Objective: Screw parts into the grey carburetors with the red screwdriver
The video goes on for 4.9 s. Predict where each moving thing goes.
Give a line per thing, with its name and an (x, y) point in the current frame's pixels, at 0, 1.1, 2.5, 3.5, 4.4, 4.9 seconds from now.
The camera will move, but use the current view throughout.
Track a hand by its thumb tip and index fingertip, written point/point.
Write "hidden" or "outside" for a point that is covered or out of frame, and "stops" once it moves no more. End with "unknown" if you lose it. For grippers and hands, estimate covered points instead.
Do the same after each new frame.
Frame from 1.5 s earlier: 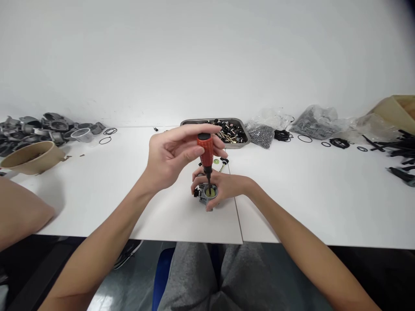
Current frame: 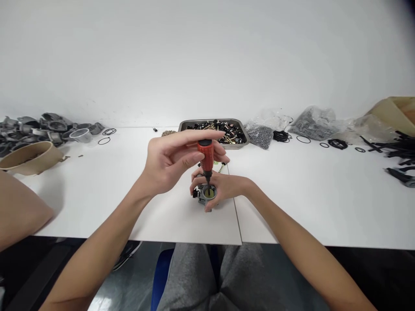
red screwdriver: (207, 160) (211, 162) (212, 163) (216, 167) (233, 170) (220, 172)
left hand: (211, 160)/(226, 136) (212, 161)/(227, 139) (216, 162)/(232, 135) (214, 163)/(231, 139) (258, 171)/(232, 158) (247, 161)/(226, 174)

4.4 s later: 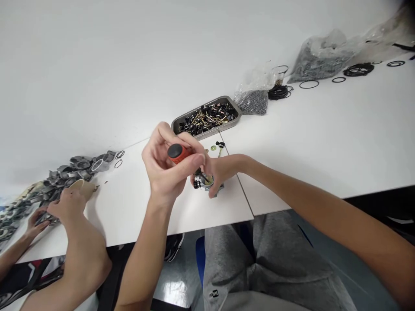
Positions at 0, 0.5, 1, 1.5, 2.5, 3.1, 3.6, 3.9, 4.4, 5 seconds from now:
red screwdriver: (185, 160) (172, 166) (178, 149) (179, 159) (179, 160) (175, 161) (176, 160) (183, 159) (172, 156) (158, 174)
grey carburetor: (206, 180) (206, 182) (204, 181) (204, 183) (203, 183) (203, 184) (203, 185) (203, 186) (201, 188) (241, 153)
left hand: (205, 153)/(186, 148) (187, 148)/(188, 164) (172, 131)/(180, 140) (184, 143)/(180, 141) (191, 163)/(180, 137) (171, 158)/(169, 138) (179, 150)/(173, 130) (196, 157)/(177, 137) (166, 154)/(161, 134) (149, 177)/(147, 179)
right hand: (211, 199)/(195, 185) (211, 199)/(194, 186) (212, 200)/(195, 186) (212, 200)/(196, 188) (210, 200)/(196, 187) (210, 200)/(196, 187) (210, 201)/(196, 188) (211, 200)/(196, 187) (209, 199)/(194, 187) (252, 152)/(243, 145)

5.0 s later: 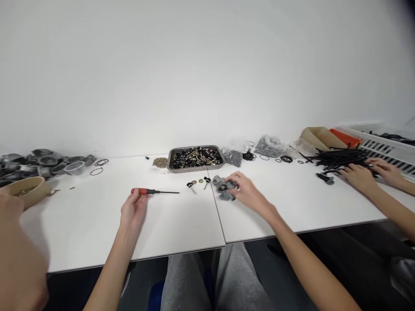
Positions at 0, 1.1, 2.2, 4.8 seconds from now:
red screwdriver: (149, 191) (162, 188) (175, 177) (165, 187)
grey carburetor: (225, 187) (307, 170) (307, 170) hidden
left hand: (140, 191)/(137, 193) (162, 192)/(157, 190) (177, 175)/(178, 178) (169, 165)/(177, 166)
right hand: (230, 189)/(226, 183) (262, 173)/(258, 168) (206, 167)/(205, 168) (211, 167)/(210, 169)

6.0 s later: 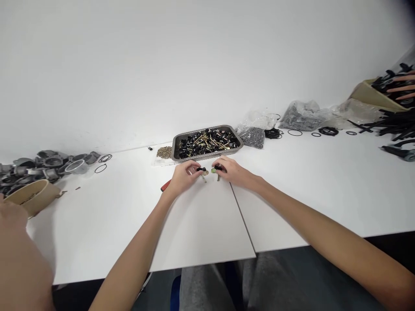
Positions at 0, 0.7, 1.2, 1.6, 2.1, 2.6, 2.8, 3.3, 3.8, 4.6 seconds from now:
brass shaft with black lever: (202, 174) (205, 173) (207, 173) (202, 166) (192, 161) (196, 163) (196, 163) (197, 164) (202, 169) (203, 169)
brass shaft with black lever: (218, 172) (215, 170) (211, 172) (213, 163) (209, 174) (208, 175) (209, 175) (208, 175) (210, 173) (210, 170)
left hand: (204, 172)/(200, 168) (206, 170)/(202, 170) (207, 169)/(204, 170) (202, 164)/(201, 164) (194, 159)/(189, 162) (198, 160)/(192, 162) (197, 160)/(192, 162) (200, 162)/(195, 162) (206, 166)/(199, 168) (206, 169)/(200, 164)
right hand: (216, 170)/(212, 168) (214, 169)/(212, 164) (209, 170)/(211, 166) (212, 160)/(212, 154) (208, 173)/(205, 167) (206, 177)/(205, 167) (206, 175)/(206, 167) (204, 176)/(206, 170) (207, 172)/(206, 166) (208, 171)/(207, 164)

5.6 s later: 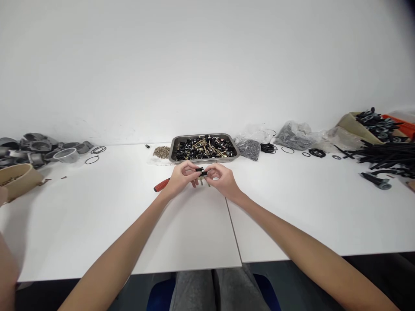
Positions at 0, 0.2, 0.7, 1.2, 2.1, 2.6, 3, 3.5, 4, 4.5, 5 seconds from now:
brass shaft with black lever: (206, 177) (205, 178) (202, 180) (216, 173) (215, 175) stops
left hand: (203, 173)/(196, 170) (203, 173)/(194, 171) (197, 166)/(189, 166) (198, 173)/(191, 171) (195, 174)/(191, 177) (195, 173)/(192, 176) stops
right hand: (208, 178)/(205, 172) (207, 180)/(204, 174) (206, 182)/(204, 180) (216, 172)/(218, 169) (213, 173)/(217, 172) (214, 173)/(214, 170) (213, 174)/(215, 173) (213, 173)/(215, 173) (214, 173)/(214, 173) (213, 174)/(214, 173) (228, 145)/(228, 148)

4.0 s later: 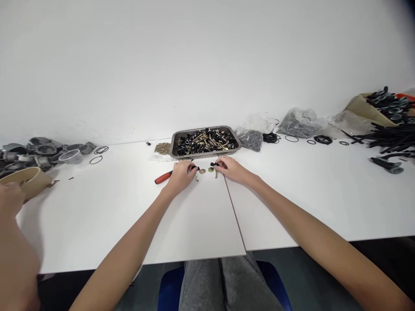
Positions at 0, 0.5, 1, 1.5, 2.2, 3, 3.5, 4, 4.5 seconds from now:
brass shaft with black lever: hidden hidden hidden (226, 138) (231, 126) (228, 172) stops
small brass disc: hidden hidden hidden hidden hidden hidden hidden (224, 142) (206, 177)
right hand: (215, 167)/(216, 167) (215, 167)/(216, 167) (229, 137)/(229, 141) (226, 140)/(225, 140) (233, 126)/(230, 126) (231, 172)/(231, 176) (231, 144)/(230, 145) (225, 143)/(225, 144) (208, 180)/(209, 177)

